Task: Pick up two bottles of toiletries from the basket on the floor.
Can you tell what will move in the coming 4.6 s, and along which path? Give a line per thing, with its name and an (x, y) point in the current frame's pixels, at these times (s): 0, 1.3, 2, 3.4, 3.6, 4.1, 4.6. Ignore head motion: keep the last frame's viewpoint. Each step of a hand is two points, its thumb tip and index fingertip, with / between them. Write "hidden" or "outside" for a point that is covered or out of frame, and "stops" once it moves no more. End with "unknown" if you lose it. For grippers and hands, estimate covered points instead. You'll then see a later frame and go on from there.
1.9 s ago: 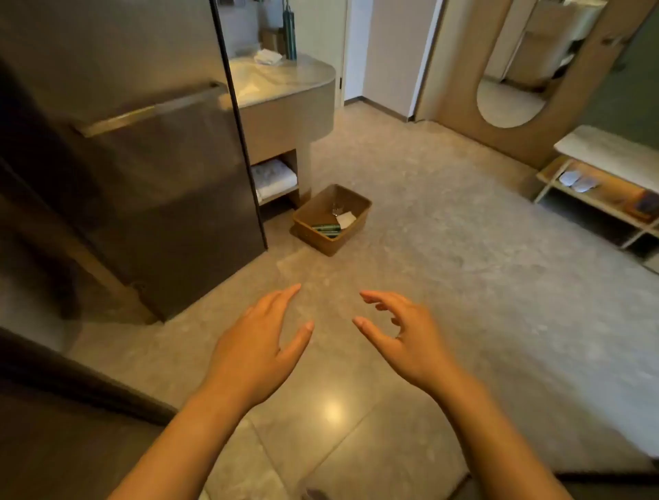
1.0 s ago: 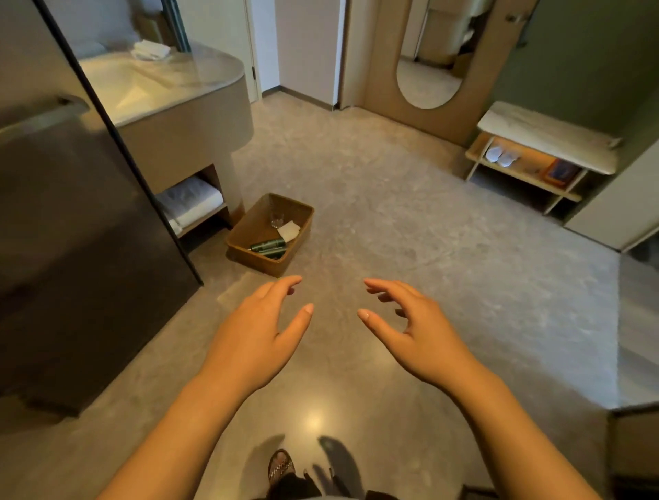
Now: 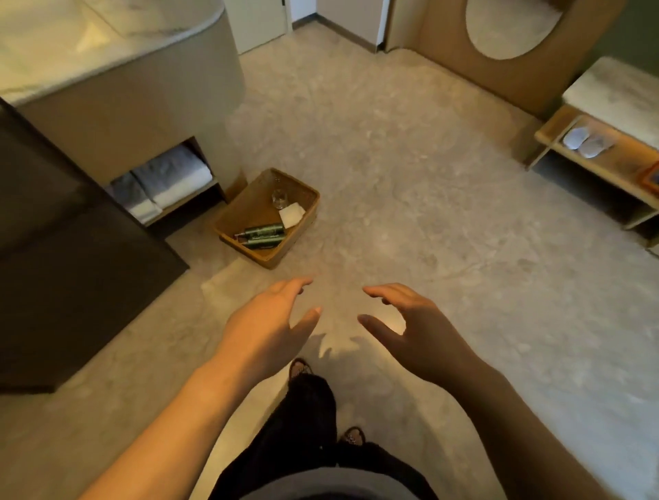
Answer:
left hand: (323, 302)/(316, 269) (331, 66)/(319, 67) (263, 68)/(249, 72) (239, 101)/(226, 110) (245, 134)/(232, 142) (259, 187)/(248, 193) (253, 214)/(243, 218)
right hand: (357, 319)/(358, 287) (359, 55)/(350, 53) (289, 46)/(280, 49) (246, 83)/(238, 92) (250, 118)/(243, 125) (260, 175)/(252, 179) (255, 205)/(248, 207)

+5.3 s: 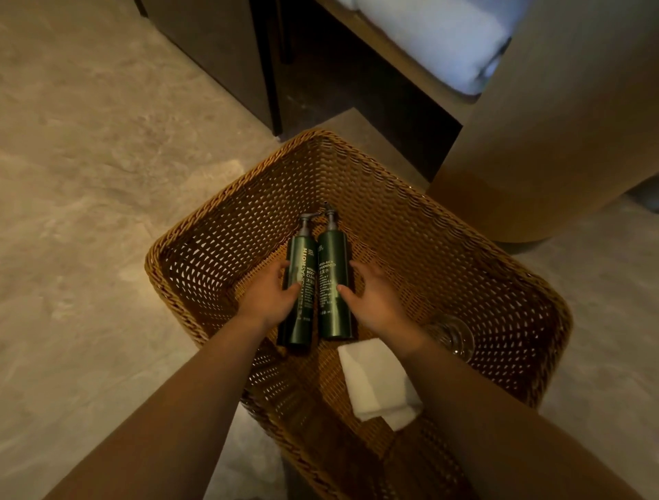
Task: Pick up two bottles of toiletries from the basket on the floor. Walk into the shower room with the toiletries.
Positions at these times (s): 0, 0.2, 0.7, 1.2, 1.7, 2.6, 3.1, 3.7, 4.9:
green body cleanser pump bottle: (300, 287) (300, 287) (299, 289) (302, 291) (303, 305) (303, 303) (300, 303) (305, 301) hidden
green shampoo pump bottle: (334, 281) (334, 281) (334, 282) (334, 282) (346, 285) (349, 290) (350, 291) (351, 284) hidden
left hand: (300, 279)/(294, 257) (303, 282)/(295, 256) (305, 282)/(289, 248) (311, 288)/(290, 247) (312, 288)/(294, 243) (313, 276)/(296, 235) stops
right hand: (339, 282)/(348, 257) (336, 293)/(350, 260) (327, 295)/(346, 257) (326, 299)/(342, 255) (337, 298)/(352, 259) (329, 270)/(346, 230) (332, 275)/(347, 230) (335, 278)/(350, 222) unknown

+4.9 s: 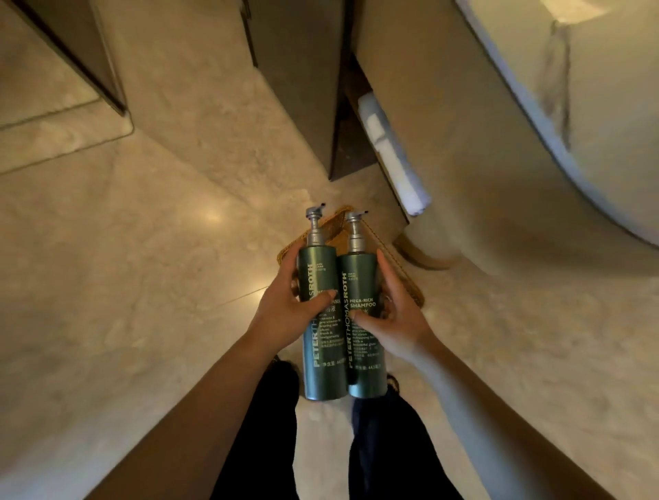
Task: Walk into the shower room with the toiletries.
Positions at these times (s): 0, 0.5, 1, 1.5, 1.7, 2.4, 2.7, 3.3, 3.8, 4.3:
green body cleanser pump bottle: (321, 314) (374, 380) outside outside outside outside outside outside outside outside
green shampoo pump bottle: (361, 318) (457, 380) (370, 456) outside outside outside outside outside outside outside
left hand: (336, 293)/(310, 237) (391, 338)/(316, 248) (290, 456)/(174, 373) outside outside outside outside outside outside outside
right hand: (345, 314)/(375, 251) (428, 377)/(458, 241) (332, 471)/(335, 308) outside outside outside outside outside outside outside

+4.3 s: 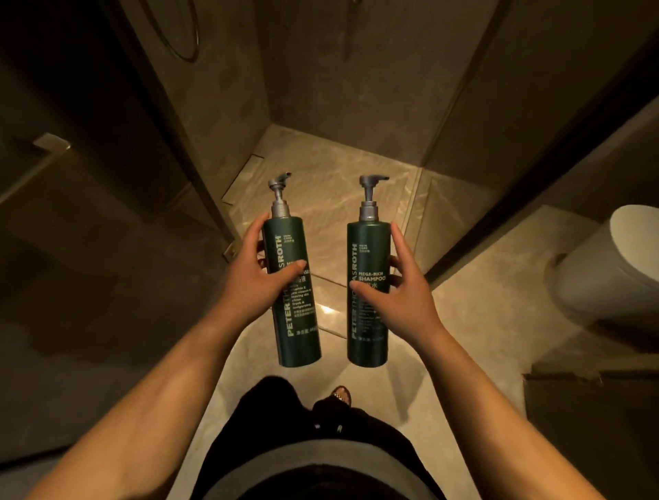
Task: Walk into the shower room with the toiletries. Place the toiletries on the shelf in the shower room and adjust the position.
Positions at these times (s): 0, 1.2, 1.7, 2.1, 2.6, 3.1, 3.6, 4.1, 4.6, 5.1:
green body cleanser pump bottle: (290, 285) (314, 66) (321, 24) outside outside outside outside outside outside outside
green shampoo pump bottle: (368, 287) (354, 59) (359, 10) outside outside outside outside outside outside outside
left hand: (302, 263)/(271, 209) (323, 56)/(301, 18) (327, 14)/outside outside outside outside outside outside outside outside
right hand: (352, 283)/(392, 221) (344, 60)/(366, 16) (350, 14)/outside outside outside outside outside outside outside outside

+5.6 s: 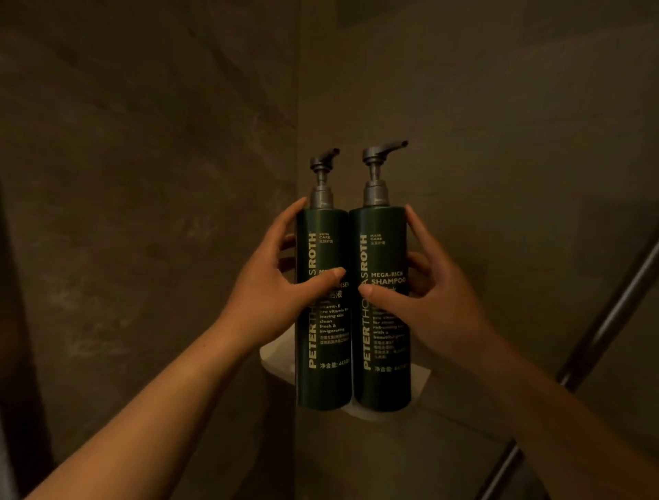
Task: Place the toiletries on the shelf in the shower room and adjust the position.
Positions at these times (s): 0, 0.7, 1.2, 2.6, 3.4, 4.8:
green body cleanser pump bottle: (323, 299) (331, 294) (325, 289) (326, 284) (331, 283) (337, 284)
green shampoo pump bottle: (380, 299) (386, 300) (377, 297) (373, 295) (374, 292) (367, 290)
left hand: (341, 272)/(305, 191) (346, 288)/(319, 215) (336, 304)/(303, 229) (328, 309)/(309, 252) (329, 318)/(315, 268) (336, 321)/(318, 271)
right hand: (366, 291)/(412, 201) (371, 304)/(416, 228) (360, 310)/(409, 238) (359, 325)/(388, 274) (353, 324)/(385, 289) (346, 324)/(380, 289)

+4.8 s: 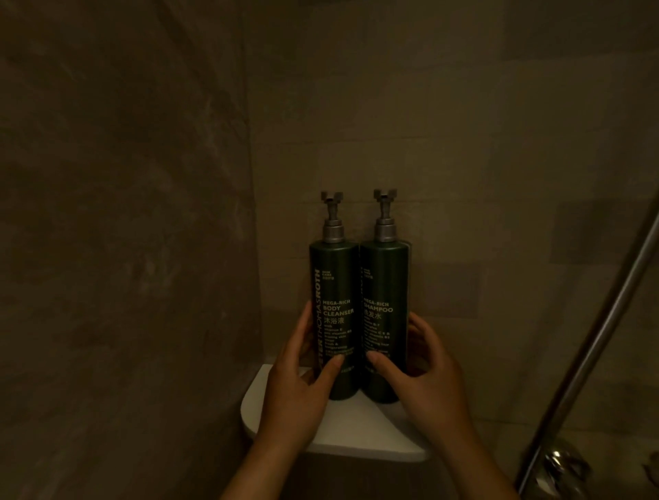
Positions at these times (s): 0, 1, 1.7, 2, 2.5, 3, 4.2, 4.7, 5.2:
green shampoo pump bottle: (384, 314) (383, 317) (386, 318) (386, 318) (386, 318) (391, 317) (398, 314) (393, 315) (385, 315)
left hand: (341, 356)/(312, 301) (343, 360)/(314, 305) (337, 276)/(311, 222) (372, 271)/(360, 226) (391, 268)/(381, 237) (388, 270)/(378, 240) (364, 275)/(348, 231) (352, 326)/(320, 272) (350, 342)/(310, 290)
right hand: (369, 360)/(399, 311) (365, 362)/(399, 310) (429, 231)/(426, 205) (407, 191)/(393, 169) (399, 194)/(378, 182) (400, 197)/(380, 181) (411, 235)/(405, 201) (386, 319)/(409, 252) (382, 322)/(401, 263)

